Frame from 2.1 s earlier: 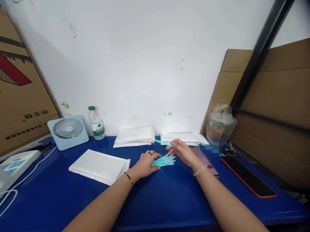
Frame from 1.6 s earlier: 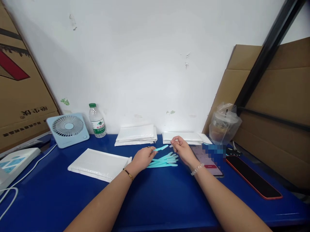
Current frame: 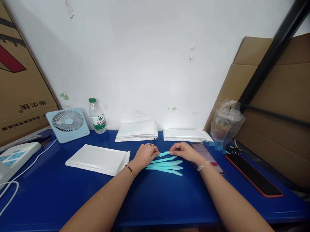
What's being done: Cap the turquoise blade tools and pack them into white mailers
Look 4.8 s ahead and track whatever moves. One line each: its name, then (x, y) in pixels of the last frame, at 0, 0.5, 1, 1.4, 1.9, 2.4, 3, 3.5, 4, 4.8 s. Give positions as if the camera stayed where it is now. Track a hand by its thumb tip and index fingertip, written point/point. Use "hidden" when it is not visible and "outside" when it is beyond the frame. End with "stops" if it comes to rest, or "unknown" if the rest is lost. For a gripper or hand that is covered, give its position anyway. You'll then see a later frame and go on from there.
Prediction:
left hand: (158, 153)/(157, 155) (159, 155)/(159, 153) (160, 153)/(159, 155) (158, 156)/(159, 153) (160, 154)/(159, 157) (161, 159)/(162, 155) (160, 159)/(159, 154) (161, 156)/(160, 158) (160, 160)/(161, 154) (164, 167)/(160, 167)
right hand: (171, 153)/(170, 154) (172, 160)/(173, 158) (172, 155)/(173, 153) (174, 161)/(174, 159) (174, 154)/(176, 153) (176, 160)/(177, 157) (175, 158)/(175, 156) (176, 157)/(178, 156) (171, 151)/(165, 145) (175, 174)/(175, 169)

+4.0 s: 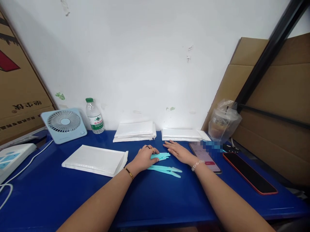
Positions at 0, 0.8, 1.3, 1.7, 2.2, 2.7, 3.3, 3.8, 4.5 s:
turquoise blade tool: hidden (163, 172) (163, 172) (163, 172) (163, 172) (160, 161) (154, 149) stops
left hand: (158, 160)/(159, 154) (162, 167)/(159, 166) (156, 157)/(154, 157) (161, 160)/(158, 157) (158, 159)/(156, 155) (162, 161)/(161, 164) (156, 149)/(156, 151) stops
right hand: (169, 150)/(163, 145) (173, 174)/(172, 168) (176, 155)/(179, 156) (176, 172)/(177, 169) (176, 159)/(178, 157) (173, 162)/(174, 163) (177, 142)/(177, 144) (177, 141)/(178, 145) (175, 145)/(175, 144)

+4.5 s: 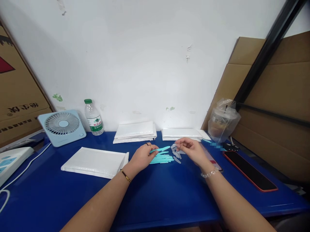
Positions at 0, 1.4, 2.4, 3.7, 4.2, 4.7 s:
turquoise blade tool: (156, 150) (163, 172) (163, 172) (163, 172) (163, 172) hidden
left hand: (158, 151)/(159, 151) (157, 155)/(157, 158) (161, 162)/(159, 164) (157, 154)/(156, 155) (162, 164)/(161, 164) (156, 156)/(155, 161)
right hand: (177, 145)/(176, 144) (179, 149)/(177, 150) (173, 158)/(173, 160) (175, 151)/(173, 152) (175, 163)/(173, 163) (174, 154)/(174, 154)

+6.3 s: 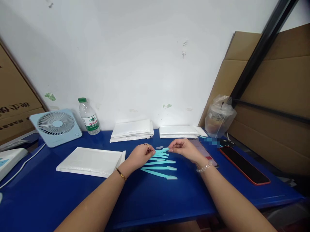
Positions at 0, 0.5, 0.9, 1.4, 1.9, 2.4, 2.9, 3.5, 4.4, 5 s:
clear plastic blade cap: hidden hidden (174, 146) (169, 148) (165, 152) (165, 150) (165, 150) hidden hidden hidden
clear plastic blade cap: hidden hidden hidden hidden hidden hidden hidden (179, 148) (170, 146) (167, 149)
left hand: (155, 152)/(154, 155) (154, 160)/(154, 159) (153, 158)/(153, 159) (155, 154)/(154, 154) (157, 155)/(155, 155) (157, 154)/(155, 155) (157, 154)/(155, 155) (152, 156)/(154, 154) (152, 150)/(152, 153) (154, 150)/(155, 153)
right hand: (170, 151)/(170, 149) (179, 149)/(178, 149) (175, 148)/(173, 145) (171, 146)/(172, 145) (169, 150)/(168, 150) (169, 150)/(169, 149) (168, 150)/(168, 149) (183, 149)/(181, 149) (172, 142)/(175, 147) (167, 144)/(171, 149)

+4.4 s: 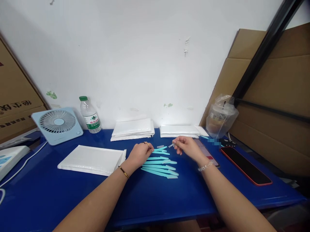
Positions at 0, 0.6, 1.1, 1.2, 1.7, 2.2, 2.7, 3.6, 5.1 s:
clear plastic blade cap: hidden hidden (178, 144) (178, 144) (171, 144) (170, 144) hidden hidden hidden
left hand: (153, 149)/(152, 152) (155, 149)/(155, 152) (154, 154)/(154, 151) (154, 157)/(154, 156) (152, 149)/(152, 153) (153, 147)/(152, 152) (156, 154)/(156, 157) (152, 148)/(151, 150) (155, 153)/(153, 154)
right hand: (173, 141)/(175, 146) (168, 143)/(171, 148) (180, 141)/(179, 142) (182, 144)/(178, 142) (173, 144)/(170, 144) (173, 140)/(173, 144) (177, 142)/(172, 140) (174, 146)/(173, 147) (164, 154)/(164, 153)

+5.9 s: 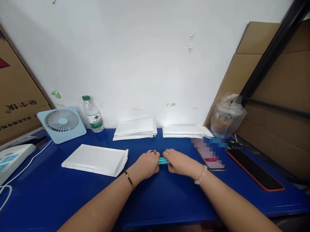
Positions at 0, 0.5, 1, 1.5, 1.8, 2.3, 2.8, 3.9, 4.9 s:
white bubble mailer: (95, 160) (95, 160) (97, 160) (125, 156) (140, 154) (146, 149) (133, 157) (183, 128) (180, 129)
white bubble mailer: (135, 126) (135, 126) (135, 126) (135, 126) (135, 126) (135, 126) (135, 126) (135, 126) (123, 146)
bunch of turquoise blade tools: (163, 160) (163, 160) (159, 155) (158, 154) (159, 151) (161, 130) hidden hidden hidden
left hand: (157, 165)/(158, 162) (158, 163)/(160, 159) (100, 181)/(117, 148) (130, 166)/(138, 154) (147, 161)/(151, 149) (157, 151)/(156, 132) (137, 151)/(140, 135) (141, 144)/(138, 138) (111, 138)/(120, 135)
right hand: (171, 164)/(166, 162) (168, 162)/(164, 157) (169, 158)/(165, 156) (171, 153)/(167, 153) (166, 147)/(164, 148) (164, 125)/(154, 126) (152, 138)/(151, 139) (196, 124)/(197, 125) (146, 154)/(139, 154)

